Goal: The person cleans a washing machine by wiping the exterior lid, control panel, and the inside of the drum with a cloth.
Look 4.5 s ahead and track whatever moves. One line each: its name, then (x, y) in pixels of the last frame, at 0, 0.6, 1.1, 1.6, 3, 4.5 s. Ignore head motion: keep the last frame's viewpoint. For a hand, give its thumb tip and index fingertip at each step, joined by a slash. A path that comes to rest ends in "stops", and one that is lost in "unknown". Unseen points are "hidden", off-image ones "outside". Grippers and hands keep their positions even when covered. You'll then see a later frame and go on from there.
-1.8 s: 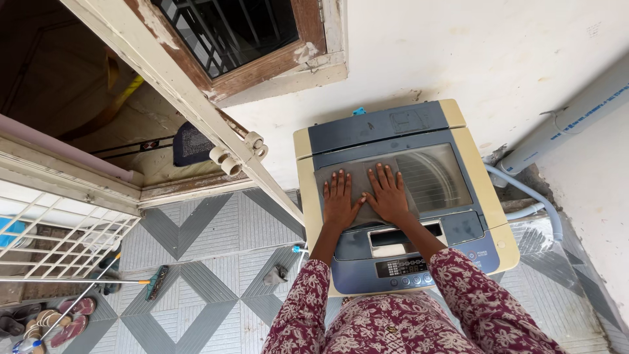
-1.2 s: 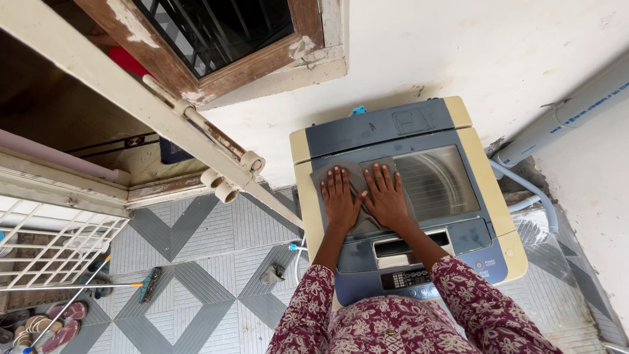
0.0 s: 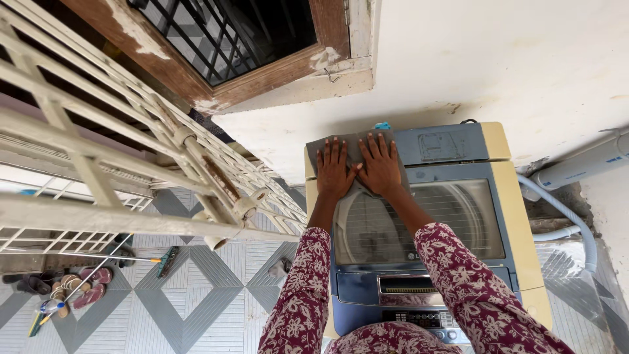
grey cleaning cloth: (356, 165) (373, 237) (371, 232) (382, 222) (418, 229) (431, 222)
left hand: (360, 163)/(342, 139) (377, 253)/(362, 217) (369, 237)/(352, 208) (386, 228)/(364, 197) (420, 242)/(402, 205) (427, 215)/(414, 191)
right hand: (359, 165)/(362, 141) (373, 241)/(383, 213) (371, 233)/(379, 211) (385, 223)/(392, 196) (423, 237)/(437, 205) (430, 222)/(445, 192)

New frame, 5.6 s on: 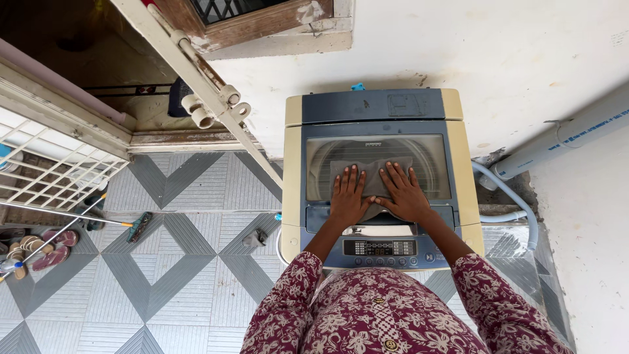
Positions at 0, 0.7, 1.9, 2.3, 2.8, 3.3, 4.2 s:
grey cleaning cloth: (371, 188) (323, 174) (323, 107) (381, 112) (428, 142) (421, 203) (326, 228)
left hand: (374, 197)/(363, 172) (323, 177)/(308, 152) (330, 108)/(315, 91) (394, 115)/(377, 92) (440, 152)/(432, 124) (420, 212)/(423, 186) (319, 235)/(311, 213)
right hand: (376, 201)/(383, 170) (327, 178)/(332, 153) (323, 109)/(327, 88) (382, 112)/(387, 91) (429, 144)/(448, 123) (423, 212)/(440, 192) (326, 237)/(330, 211)

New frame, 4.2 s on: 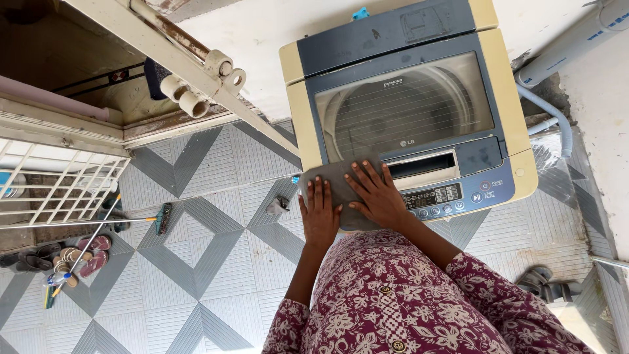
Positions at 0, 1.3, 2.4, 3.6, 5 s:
grey cleaning cloth: (346, 196) (438, 96) (338, 127) (365, 192) (370, 197)
left hand: (340, 204)/(326, 183) (415, 98)/(427, 71) (337, 132)/(323, 110) (367, 204)/(357, 177) (375, 217)/(365, 191)
right hand: (349, 206)/(347, 176) (446, 94)/(453, 62) (341, 135)/(338, 103) (368, 206)/(369, 179) (372, 210)/(375, 183)

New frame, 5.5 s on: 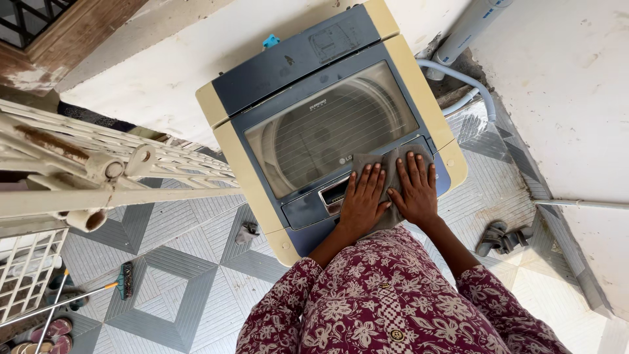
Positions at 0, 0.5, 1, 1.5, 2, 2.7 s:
grey cleaning cloth: (391, 185) (371, 107) (329, 33) (347, 66) (379, 108) (348, 63)
left hand: (392, 202)/(383, 171) (373, 113)/(345, 89) (336, 40)/(302, 22) (351, 72)/(319, 53) (378, 110)/(355, 86) (350, 61)/(329, 43)
right hand: (389, 189)/(400, 159) (376, 108)/(382, 78) (339, 30)/(335, 2) (360, 67)/(361, 34) (397, 98)/(393, 82) (355, 57)/(352, 31)

